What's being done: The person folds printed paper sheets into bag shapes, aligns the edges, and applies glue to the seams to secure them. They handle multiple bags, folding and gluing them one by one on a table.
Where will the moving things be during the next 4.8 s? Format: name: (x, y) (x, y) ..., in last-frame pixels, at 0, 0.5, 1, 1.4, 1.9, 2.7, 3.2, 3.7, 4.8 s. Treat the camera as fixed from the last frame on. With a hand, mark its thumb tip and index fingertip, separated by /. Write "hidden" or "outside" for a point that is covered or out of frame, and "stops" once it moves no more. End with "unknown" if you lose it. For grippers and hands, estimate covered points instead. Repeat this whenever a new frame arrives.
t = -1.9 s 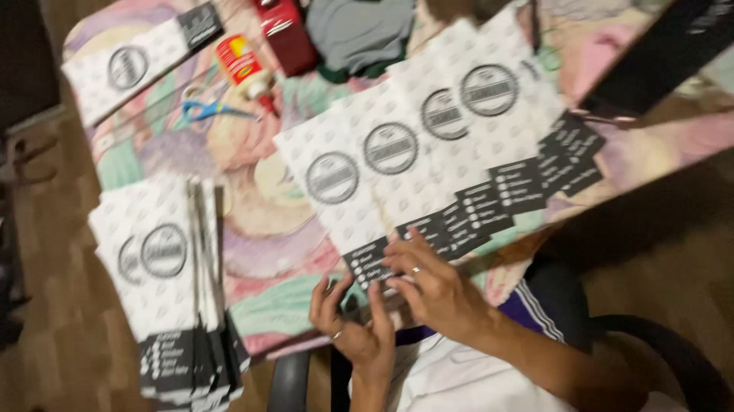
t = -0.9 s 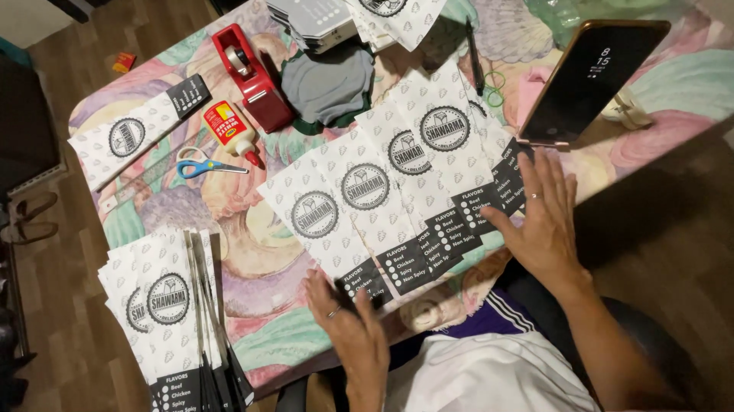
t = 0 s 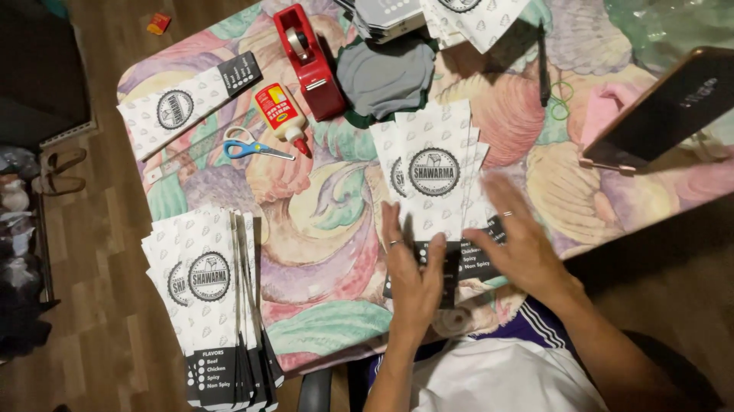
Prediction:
bunch of folded shawarma bags: (438, 200) (439, 200) (439, 202) (439, 202) (439, 202) (443, 203) (444, 219) (432, 225) (387, 215)
left hand: (440, 236)/(392, 204) (401, 143)/(378, 122) (397, 93)/(387, 93) (391, 99)/(376, 104) (370, 89)/(368, 79) (426, 209)/(389, 196) (446, 236)/(392, 208) (441, 249)/(394, 218) (364, 238)/(366, 215)
right hand: (464, 233)/(483, 182) (444, 131)/(445, 100) (402, 94)/(402, 79) (403, 96)/(412, 85) (411, 95)/(403, 66) (464, 211)/(489, 180) (451, 232)/(506, 164) (438, 237)/(492, 162) (418, 258)/(443, 257)

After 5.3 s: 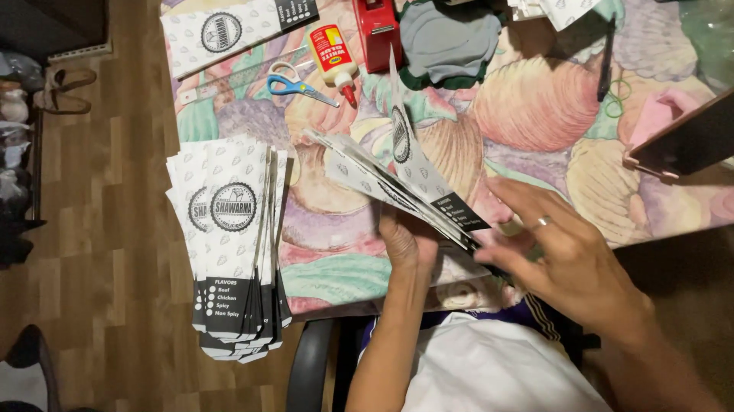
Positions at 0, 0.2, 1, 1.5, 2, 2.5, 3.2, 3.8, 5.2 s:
bunch of folded shawarma bags: (407, 195) (405, 196) (469, 224) (461, 221) (462, 224) (457, 228) (460, 227) (461, 227) hidden
left hand: (393, 196)/(391, 165) (391, 191)/(415, 182) (411, 242)/(375, 200) (413, 232)/(375, 194) (413, 235)/(377, 197) (407, 237)/(375, 202) (406, 234)/(380, 203) (417, 255)/(378, 213) outside
right hand: (480, 257)/(491, 182) (479, 296)/(516, 198) (526, 226)/(544, 188) (569, 209)/(581, 169) (616, 195)/(586, 168) (563, 227)/(569, 221) (583, 209)/(579, 198) (535, 234)/(570, 173) (493, 383)/(480, 374)

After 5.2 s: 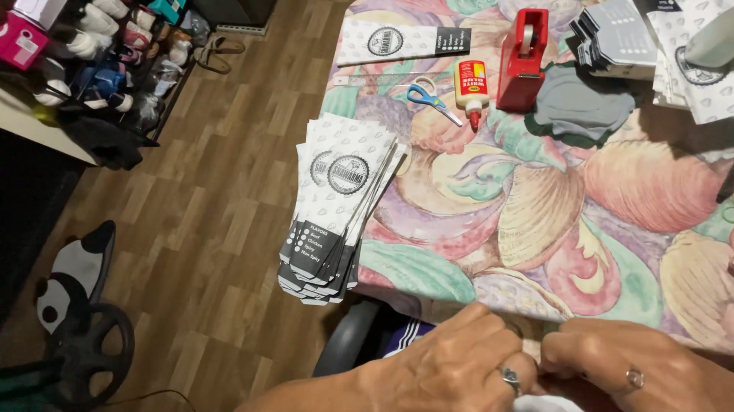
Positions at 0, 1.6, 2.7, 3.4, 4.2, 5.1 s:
bunch of folded shawarma bags: hidden (490, 225) outside (408, 56) stops
printed shawarma paper bag: (338, 197) (338, 197) (356, 195) (487, 197) (564, 207) (564, 214)
printed shawarma paper bag: hidden hidden hidden (457, 193) (476, 201) (476, 201)
left hand: (525, 366)/(505, 380) (390, 257)/(401, 223) (353, 247)/(337, 204) (510, 256)/(477, 215) (562, 303)/(560, 289) (553, 296)/(558, 291)
right hand: (558, 379)/(546, 367) (626, 228)/(607, 209) outside (499, 222)/(489, 201) (565, 312)/(566, 292) (567, 304)/(574, 304)

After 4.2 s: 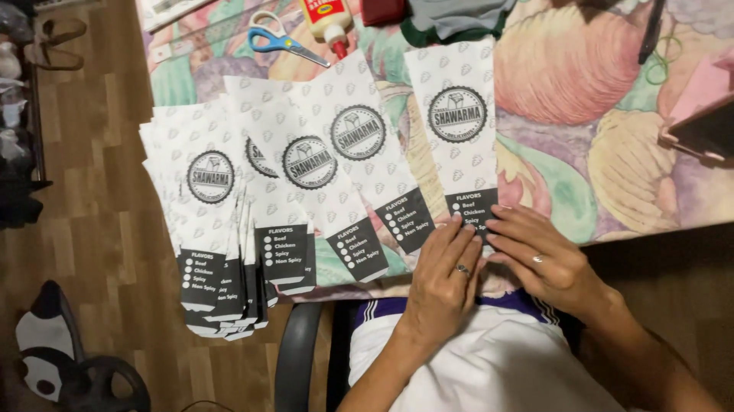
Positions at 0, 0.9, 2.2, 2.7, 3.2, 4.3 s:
printed shawarma paper bag: (461, 143) (467, 148) (591, 120) (590, 120) (590, 120) (605, 125)
printed shawarma paper bag: (369, 158) (369, 158) (465, 148) (465, 152) (465, 152) (532, 138)
left hand: (484, 257)/(479, 241) (477, 248)/(481, 240) (486, 245)/(488, 226) (486, 266)/(481, 256) (485, 252)/(478, 248) (526, 248)/(545, 211)
right hand: (494, 258)/(489, 239) (495, 247)/(502, 245) (574, 227)/(571, 219) (494, 257)/(495, 255) (493, 248)/(500, 249) (602, 227)/(604, 209)

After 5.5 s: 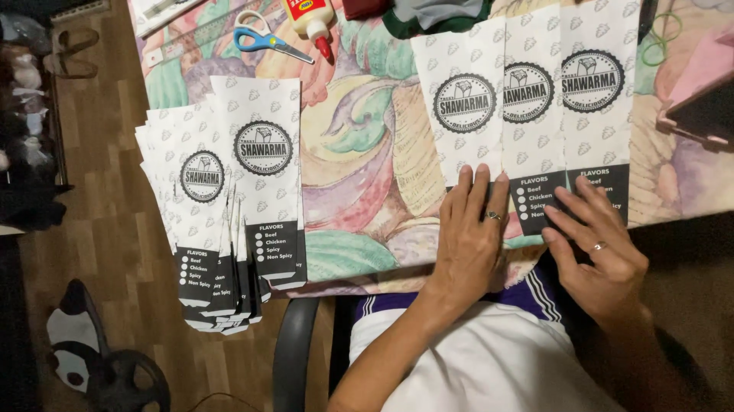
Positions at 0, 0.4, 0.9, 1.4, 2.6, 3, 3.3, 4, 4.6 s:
printed shawarma paper bag: (267, 177) (267, 177) (267, 177) (267, 177) (328, 166) (422, 139) (423, 138) (420, 143) (417, 143)
left hand: (502, 214)/(502, 180) (490, 252)/(485, 234) (485, 250)/(484, 241) (463, 246)/(482, 224) (386, 216)/(325, 192) (421, 221)/(411, 170) (440, 200)/(420, 173) (436, 261)/(434, 246) (430, 244)/(430, 239)
right hand: (550, 224)/(548, 211) (490, 249)/(490, 239) (495, 240)/(496, 240) (511, 234)/(502, 234) (500, 244)/(493, 226) (500, 244)/(495, 224) (501, 244)/(496, 223) (454, 261)/(451, 249) (456, 242)/(456, 242)

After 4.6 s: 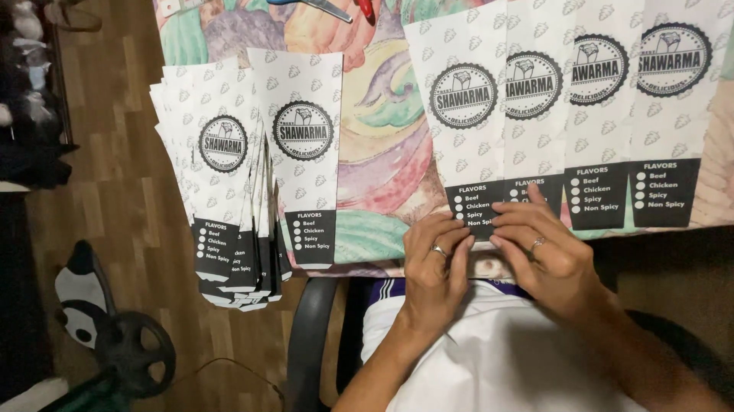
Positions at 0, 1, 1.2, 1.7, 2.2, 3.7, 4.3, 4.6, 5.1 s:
printed shawarma paper bag: (306, 159) (386, 133) (401, 132) (420, 130) (406, 138) (392, 162) stops
printed shawarma paper bag: (220, 169) (220, 169) (220, 169) (220, 169) (220, 169) (220, 170) (363, 142) (376, 144) (352, 154)
left hand: (467, 237)/(468, 231) (437, 235)/(440, 176) (433, 245)/(440, 184) (402, 240)/(418, 202) (421, 245)/(419, 219) (266, 226)/(228, 207) (374, 211)/(357, 177) (353, 215)/(368, 178) (384, 208)/(367, 189)
right hand: (496, 236)/(496, 236) (513, 243)/(483, 230) (513, 241)/(485, 230) (507, 242)/(487, 230) (499, 248)/(474, 232) (443, 242)/(439, 239) (445, 244)/(440, 240) (445, 244)/(439, 237) (450, 249)/(430, 237)

